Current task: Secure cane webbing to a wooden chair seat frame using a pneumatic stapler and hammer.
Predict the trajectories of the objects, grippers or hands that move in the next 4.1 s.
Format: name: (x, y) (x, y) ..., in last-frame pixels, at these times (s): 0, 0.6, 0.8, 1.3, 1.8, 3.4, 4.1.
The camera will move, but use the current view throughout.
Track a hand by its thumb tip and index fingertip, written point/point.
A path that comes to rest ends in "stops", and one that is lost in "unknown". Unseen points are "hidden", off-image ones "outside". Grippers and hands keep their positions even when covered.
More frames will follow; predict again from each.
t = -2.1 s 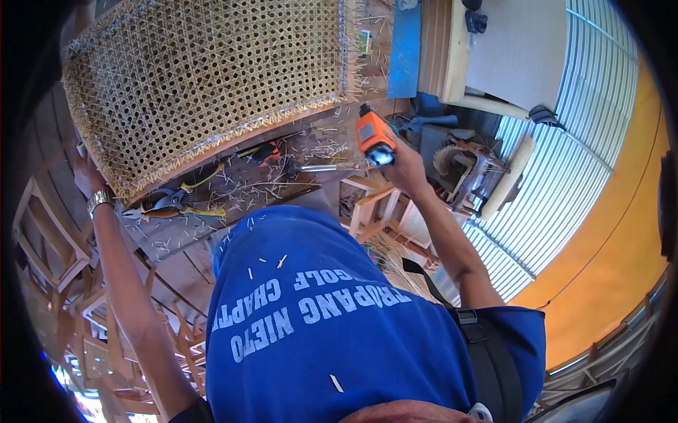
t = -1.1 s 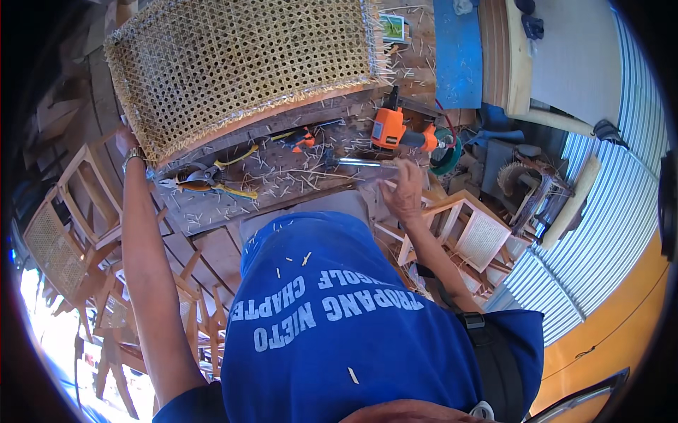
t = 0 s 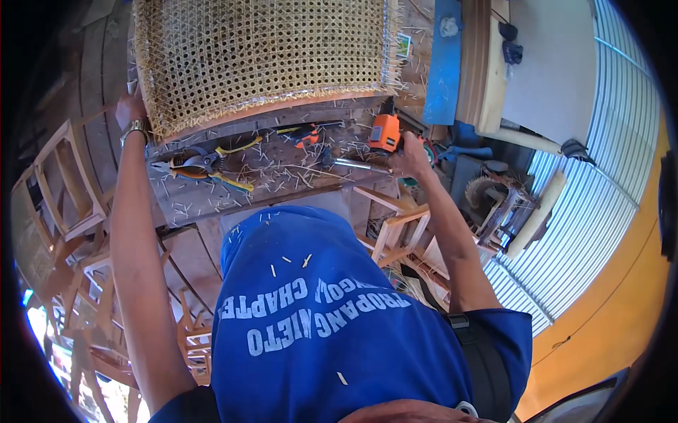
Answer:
orange pneumatic stapler: (390, 134) (385, 124) (369, 113) (365, 108) (363, 110) (384, 129) (384, 129)
metal-handled hammer: (350, 163) (350, 163) (350, 163) (350, 163) (350, 163) (339, 165) (391, 110)
left hand: (142, 80)/(130, 97) (152, 76)/(143, 95) (154, 77)/(146, 93) (153, 78)/(145, 95) (155, 75)/(148, 94) (132, 90)/(125, 96) (123, 86)/(117, 91)
right hand: (393, 153)/(402, 138) (372, 133)/(370, 132) (357, 123)/(356, 125) (353, 118)/(351, 122) (342, 123)/(346, 133) (355, 173)/(359, 163) (394, 132)/(390, 135)

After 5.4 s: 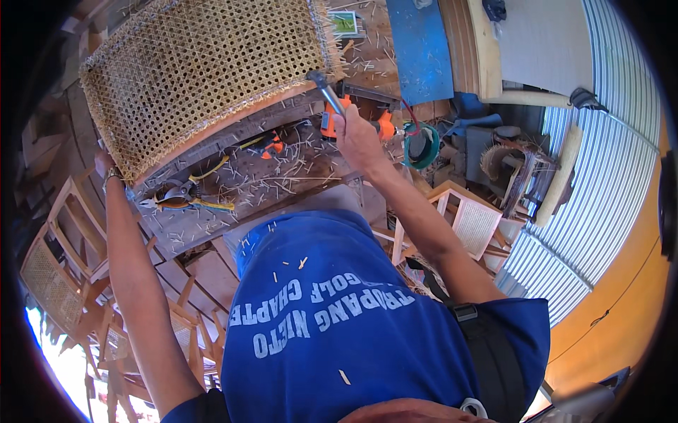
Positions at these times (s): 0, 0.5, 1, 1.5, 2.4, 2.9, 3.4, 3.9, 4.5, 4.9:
metal-handled hammer: (331, 97) (346, 87) (345, 89) (340, 95) (325, 98) (308, 105) (310, 96) (299, 106) (298, 108) (293, 110)
right hand: (342, 113)/(351, 116) (347, 111)/(357, 117) (353, 109)/(360, 118) (348, 111)/(356, 119) (333, 115)/(340, 120) (317, 121)/(328, 126) (318, 121)/(330, 127) (310, 122)/(321, 127) (307, 126)/(319, 130) (301, 127)/(314, 131)

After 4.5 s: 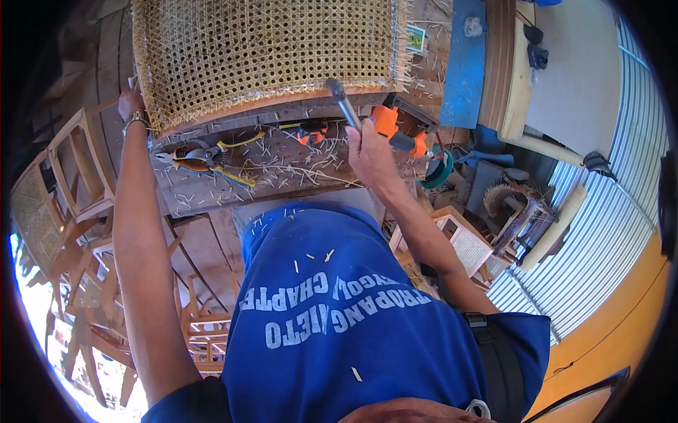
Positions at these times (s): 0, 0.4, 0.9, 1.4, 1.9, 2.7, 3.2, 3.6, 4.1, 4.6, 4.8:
metal-handled hammer: (345, 106) (341, 106) (343, 101) (324, 107) (320, 98) (318, 103) (330, 95) (343, 83) (337, 89) (328, 90) (335, 82)
small chisel with pale handle: (132, 82) (136, 79) (139, 78) (144, 74) (151, 64) stops
left hand: (141, 78)/(131, 91) (144, 75)/(135, 88) (151, 69)/(139, 89) (154, 62)/(143, 81) (162, 57)/(151, 71) stops
right hand: (351, 126)/(361, 132) (346, 125)/(356, 133) (335, 127)/(343, 136) (328, 126)/(336, 136) (319, 126)/(326, 136) (317, 125)/(326, 136) (333, 120)/(346, 134) (358, 109)/(367, 97) (355, 112)/(361, 90) (346, 111)/(352, 91) (354, 110)/(360, 89)

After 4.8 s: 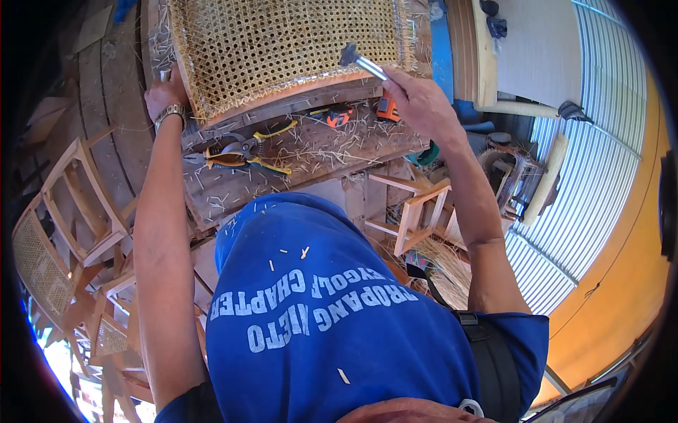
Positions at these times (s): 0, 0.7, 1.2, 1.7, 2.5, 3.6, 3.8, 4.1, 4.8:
metal-handled hammer: (368, 66) (362, 74) (374, 74) (353, 81) (363, 68) (346, 85) (344, 89) (345, 86) (349, 86)
right hand: (388, 86)/(387, 70) (383, 91)/(381, 74) (382, 96)/(381, 99) (367, 97)/(368, 96) (369, 95)/(371, 93) (349, 105)/(352, 113) stops

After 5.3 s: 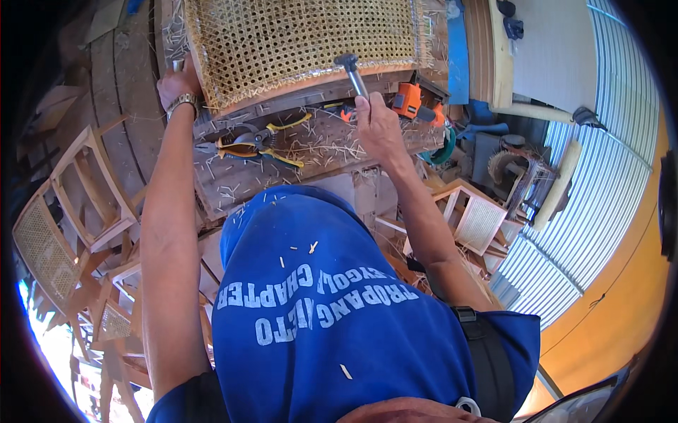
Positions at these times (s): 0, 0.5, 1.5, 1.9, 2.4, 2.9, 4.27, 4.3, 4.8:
metal-handled hammer: (356, 79) (340, 89) (319, 88) (309, 84) (293, 96) (287, 94) (270, 102) (270, 101) (268, 90)
right hand: (358, 99)/(366, 108) (345, 104)/(354, 111) (326, 108)/(337, 113) (315, 107)/(329, 111) (301, 114)/(314, 117) (298, 111)/(314, 115) (282, 116)/(299, 118) (283, 116)/(300, 118) (277, 115)/(296, 117)

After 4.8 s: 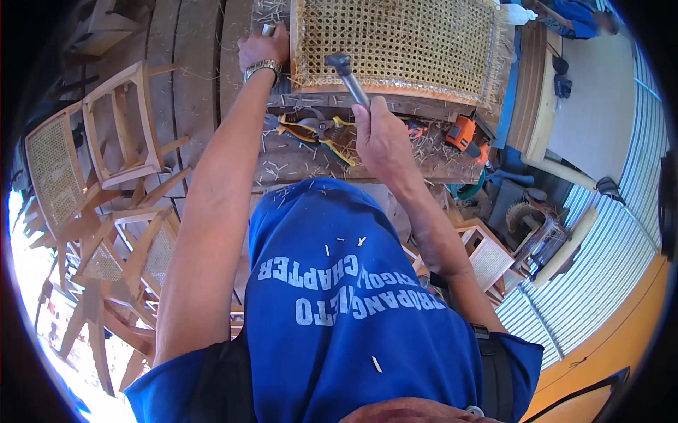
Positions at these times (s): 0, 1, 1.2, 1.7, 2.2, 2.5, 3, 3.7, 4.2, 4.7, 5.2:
orange pneumatic stapler: (466, 136) (466, 136) (466, 136) (466, 136) (466, 139) (470, 136) (431, 125) (346, 96) (345, 80) (354, 92) (469, 183)
metal-handled hammer: (352, 85) (327, 91) (335, 78) (358, 151) (361, 131) stops
small chisel with pale handle: (268, 30) (270, 31) (268, 29) (274, 29) (265, 29) (259, 29) (271, 29) (283, 29) (281, 29) stops
right hand: (355, 111)/(370, 118) (339, 111)/(353, 115) (339, 106)/(354, 110) (369, 162)/(378, 158) (467, 149)/(473, 142) (468, 152)/(478, 143) (443, 151)/(442, 127) (370, 119)/(373, 102) (365, 107)/(374, 96) (375, 120)/(377, 100) (464, 192)/(472, 176)

